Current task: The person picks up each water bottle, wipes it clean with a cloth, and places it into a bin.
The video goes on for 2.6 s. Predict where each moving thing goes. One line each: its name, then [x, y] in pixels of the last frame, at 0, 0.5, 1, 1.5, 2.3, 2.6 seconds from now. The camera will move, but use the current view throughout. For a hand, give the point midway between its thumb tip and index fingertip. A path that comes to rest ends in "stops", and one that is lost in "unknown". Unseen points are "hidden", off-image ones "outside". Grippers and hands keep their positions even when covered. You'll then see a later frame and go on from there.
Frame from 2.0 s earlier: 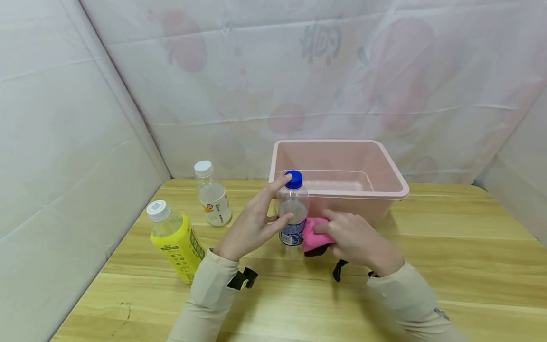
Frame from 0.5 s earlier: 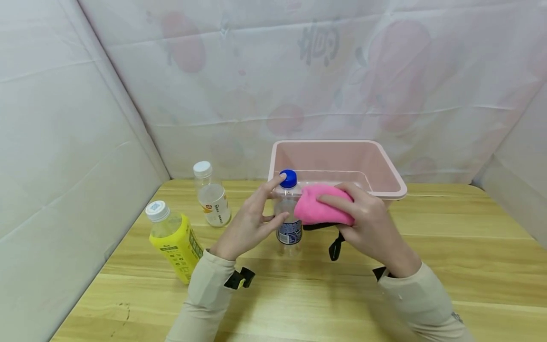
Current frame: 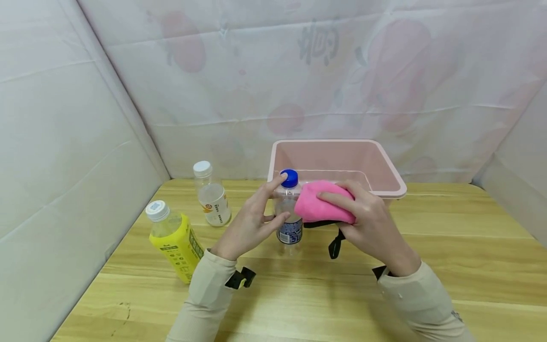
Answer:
pink cloth with black trim: [323, 203] [321, 207] [314, 241] [312, 248] [326, 197] hidden
right hand: [343, 207] [340, 211] [328, 238] [328, 244] [339, 201] unknown

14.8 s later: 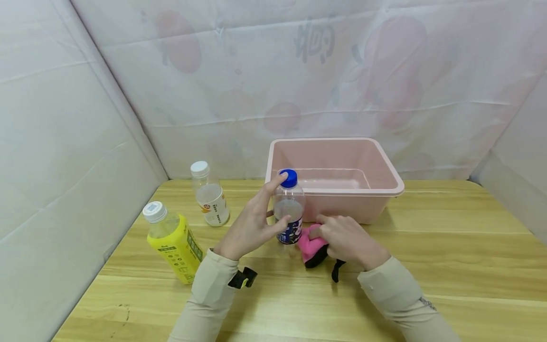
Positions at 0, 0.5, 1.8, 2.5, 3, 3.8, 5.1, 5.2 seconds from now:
pink cloth with black trim: [313, 245] [316, 221] [316, 224] [312, 246] [321, 208] [322, 204] [320, 203] [323, 199]
right hand: [331, 241] [332, 220] [333, 227] [328, 241] [337, 209] [338, 210] [337, 206] [339, 202]

